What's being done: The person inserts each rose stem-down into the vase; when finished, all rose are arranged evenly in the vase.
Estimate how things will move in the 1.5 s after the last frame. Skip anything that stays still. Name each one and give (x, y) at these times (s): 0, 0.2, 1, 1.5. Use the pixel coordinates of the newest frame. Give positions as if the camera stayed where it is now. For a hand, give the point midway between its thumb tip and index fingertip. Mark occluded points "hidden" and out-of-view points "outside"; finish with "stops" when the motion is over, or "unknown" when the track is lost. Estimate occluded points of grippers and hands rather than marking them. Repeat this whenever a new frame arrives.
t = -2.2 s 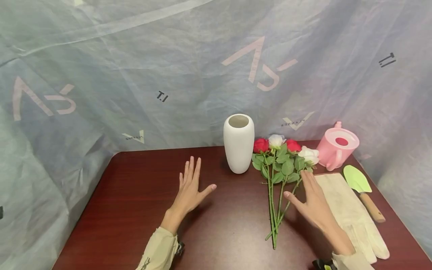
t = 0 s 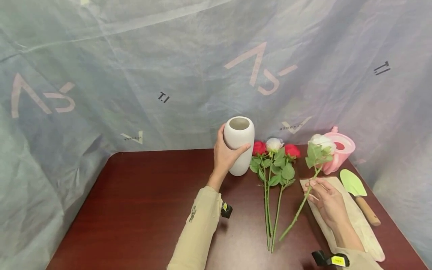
cream white rose: (321, 147) (329, 139) (401, 127) (383, 123)
right hand: (312, 183) (312, 181) (335, 135) (317, 119)

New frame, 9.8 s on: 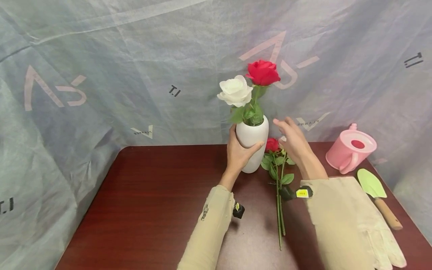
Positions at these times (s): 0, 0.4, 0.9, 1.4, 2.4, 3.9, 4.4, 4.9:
bluish white rose: hidden (288, 144) (288, 144) (291, 145) (306, 146) (360, 136) (413, 112) (401, 91)
red rose: (271, 146) (271, 146) (271, 146) (271, 146) (287, 145) (281, 150) stops
right hand: (284, 118) (299, 153) (301, 181) (289, 188) (305, 179) (314, 166) (338, 115) (306, 105)

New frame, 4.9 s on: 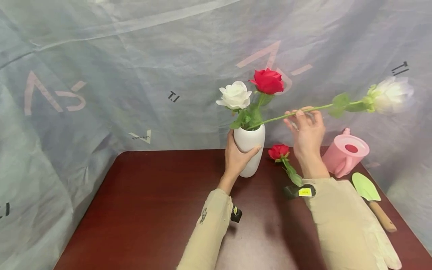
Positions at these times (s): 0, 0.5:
bluish white rose: (387, 97) (340, 80)
right hand: (301, 110) (272, 115)

